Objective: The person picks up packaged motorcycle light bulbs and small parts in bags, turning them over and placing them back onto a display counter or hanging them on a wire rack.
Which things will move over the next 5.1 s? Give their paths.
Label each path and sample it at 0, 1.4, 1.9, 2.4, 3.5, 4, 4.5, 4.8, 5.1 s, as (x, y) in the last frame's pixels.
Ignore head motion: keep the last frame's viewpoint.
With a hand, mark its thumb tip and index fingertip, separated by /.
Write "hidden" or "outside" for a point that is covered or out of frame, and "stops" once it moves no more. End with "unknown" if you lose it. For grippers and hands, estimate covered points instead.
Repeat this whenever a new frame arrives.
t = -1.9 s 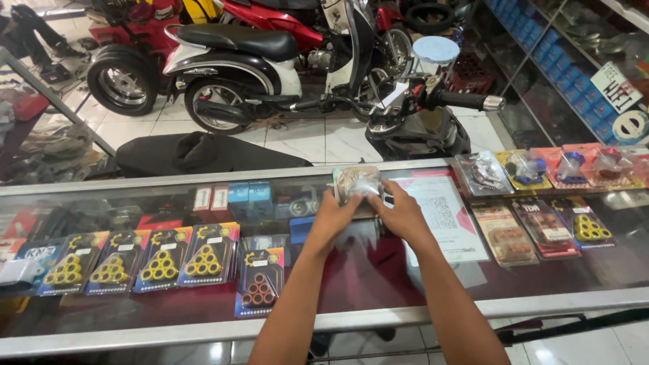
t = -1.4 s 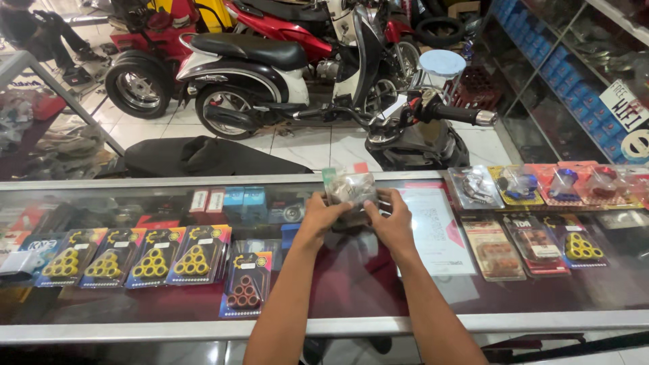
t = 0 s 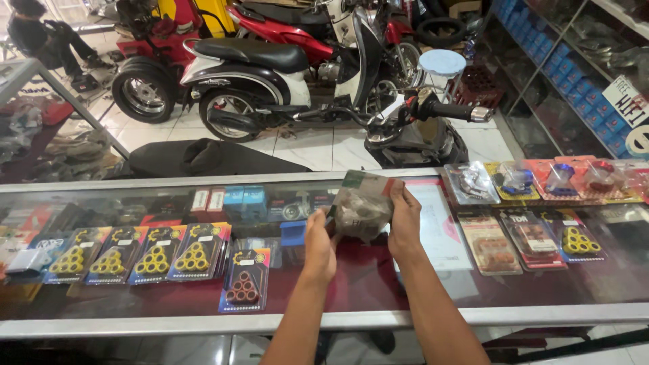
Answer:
clear parts bag marked HP with green, white and red header: (363, 207) (355, 218) (355, 220) (372, 218) (380, 243) (443, 275) outside outside outside
left hand: (319, 214)/(328, 209) (324, 235)/(329, 225) (336, 239)/(334, 226) (345, 239)/(349, 227) (376, 255)/(371, 235) (428, 285)/(431, 262) outside/(565, 302) outside outside
right hand: (399, 182)/(383, 183) (388, 187)/(387, 200) (378, 188)/(375, 197) (398, 184)/(394, 195) (390, 269)/(423, 225) (448, 311)/(497, 273) outside outside outside

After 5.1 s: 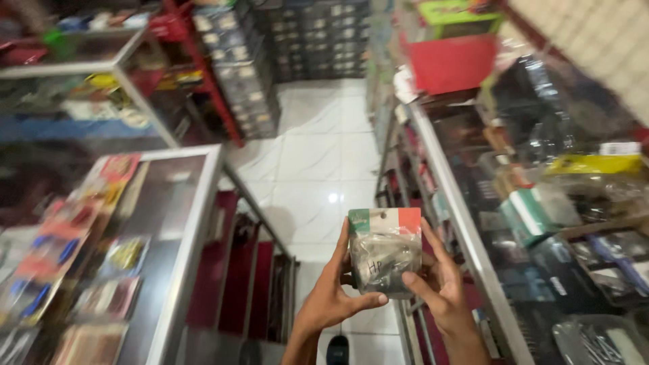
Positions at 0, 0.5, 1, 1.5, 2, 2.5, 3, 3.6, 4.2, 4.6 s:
clear parts bag marked HP with green, white and red header: (385, 253) (438, 223) (534, 251) outside outside outside outside outside outside outside
left hand: (387, 300)/(344, 216) (426, 264)/(412, 176) (500, 275)/(524, 186) outside outside outside outside outside outside outside
right hand: (403, 276)/(422, 222) (443, 248)/(491, 209) (516, 280)/(615, 269) outside outside outside outside outside outside outside

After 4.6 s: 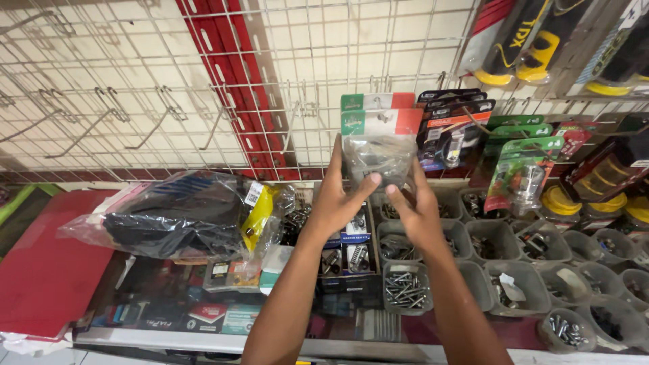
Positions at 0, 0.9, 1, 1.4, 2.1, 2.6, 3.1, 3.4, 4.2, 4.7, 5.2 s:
left hand: (377, 177)/(343, 133) (351, 251)/(320, 212) (344, 258)/(314, 220) (310, 298)/(271, 265) outside outside unknown
right hand: (390, 186)/(411, 152) (365, 254)/(366, 224) (358, 259)/(358, 229) (318, 295)/(312, 268) outside outside unknown

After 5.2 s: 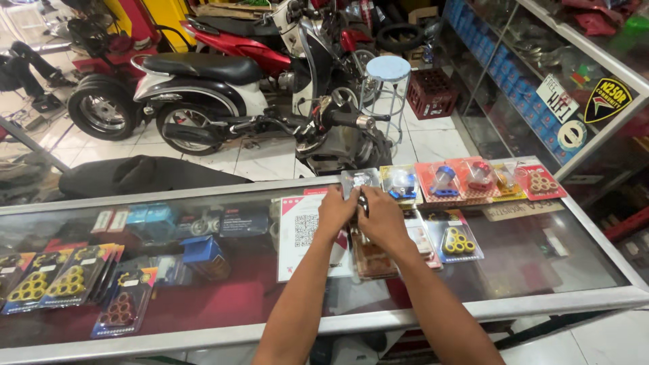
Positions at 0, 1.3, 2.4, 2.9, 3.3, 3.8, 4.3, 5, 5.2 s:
black blister card with chrome part: (360, 189) (412, 245) outside outside outside outside hidden hidden hidden
left hand: (358, 188)/(340, 189) (396, 243)/(392, 239) outside outside outside unknown
right hand: (360, 207)/(362, 186) (432, 241)/(423, 228) outside outside outside unknown

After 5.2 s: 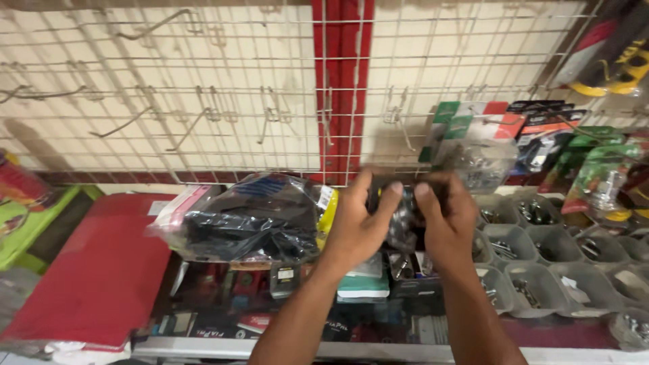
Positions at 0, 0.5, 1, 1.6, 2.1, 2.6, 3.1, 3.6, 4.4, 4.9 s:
black blister card with chrome part: (404, 213) (421, 167) (413, 135) (417, 124) (415, 125) (415, 125) (410, 126) (402, 129) (406, 125) (408, 126)
left hand: (399, 185)/(394, 177) (409, 141)/(407, 135) (395, 114)/(392, 115) (403, 117)/(413, 100) (405, 115)/(408, 101) (403, 121)/(408, 101) (392, 153)/(387, 127) (389, 147)/(395, 114) (394, 126)/(401, 105) (393, 127)/(401, 102)
right hand: (422, 188)/(423, 186) (429, 143)/(427, 142) (403, 155)/(425, 117) (398, 157)/(411, 117) (396, 155)/(409, 115) (399, 156)/(412, 114) (390, 163)/(411, 126) (389, 163)/(403, 131) (388, 170)/(401, 132) (389, 176)/(403, 138)

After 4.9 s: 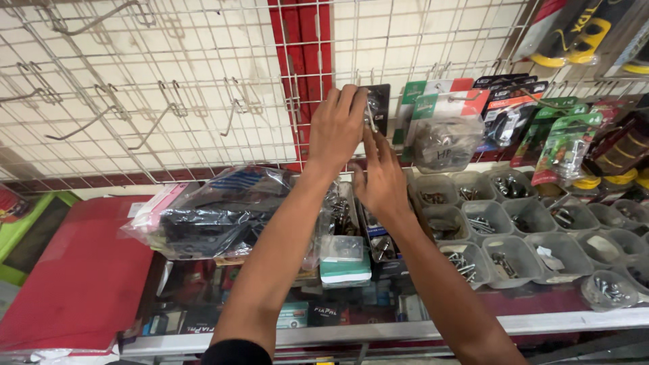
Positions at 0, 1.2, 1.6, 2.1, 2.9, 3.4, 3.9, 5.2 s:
black blister card with chrome part: (370, 114) (396, 107) hidden hidden hidden hidden hidden hidden
left hand: (357, 115)/(363, 89) (368, 344)/(344, 326) outside outside unknown
right hand: (358, 166)/(368, 127) (377, 330)/(355, 306) outside outside unknown

